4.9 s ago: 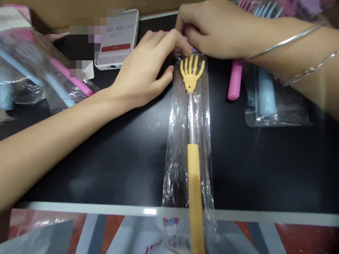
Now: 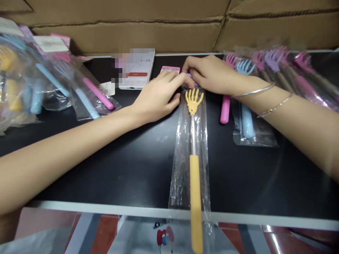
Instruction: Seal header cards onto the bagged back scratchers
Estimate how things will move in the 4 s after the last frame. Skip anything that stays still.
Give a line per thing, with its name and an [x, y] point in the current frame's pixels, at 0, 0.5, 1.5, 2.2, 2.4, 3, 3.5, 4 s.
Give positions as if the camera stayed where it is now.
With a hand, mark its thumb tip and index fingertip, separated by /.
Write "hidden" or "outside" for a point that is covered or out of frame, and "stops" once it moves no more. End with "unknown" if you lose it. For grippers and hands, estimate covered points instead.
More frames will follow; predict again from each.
purple header card: [189, 79] [189, 79] [189, 79] [194, 79] [195, 77] [197, 74] stops
bagged yellow back scratcher: [194, 159] [192, 159] [192, 157] [191, 158] [191, 157] [192, 156] [193, 153] [193, 152]
right hand: [190, 69]/[181, 71] [191, 72]/[182, 73] [188, 72]/[183, 74] [189, 68]/[185, 73] [191, 66]/[188, 71] stops

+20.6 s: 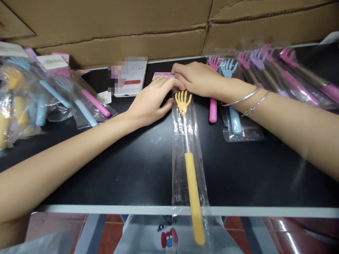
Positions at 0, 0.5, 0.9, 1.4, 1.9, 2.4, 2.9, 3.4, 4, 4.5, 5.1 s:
right hand: [175, 75]/[176, 82] [174, 73]/[176, 81] [174, 73]/[175, 80] [175, 73]/[176, 80] [175, 74]/[175, 79] [174, 73]/[176, 80] [175, 73]/[174, 79] [175, 73]/[174, 77] [175, 73]/[173, 76] [175, 75]/[171, 76] [175, 74]/[170, 75]

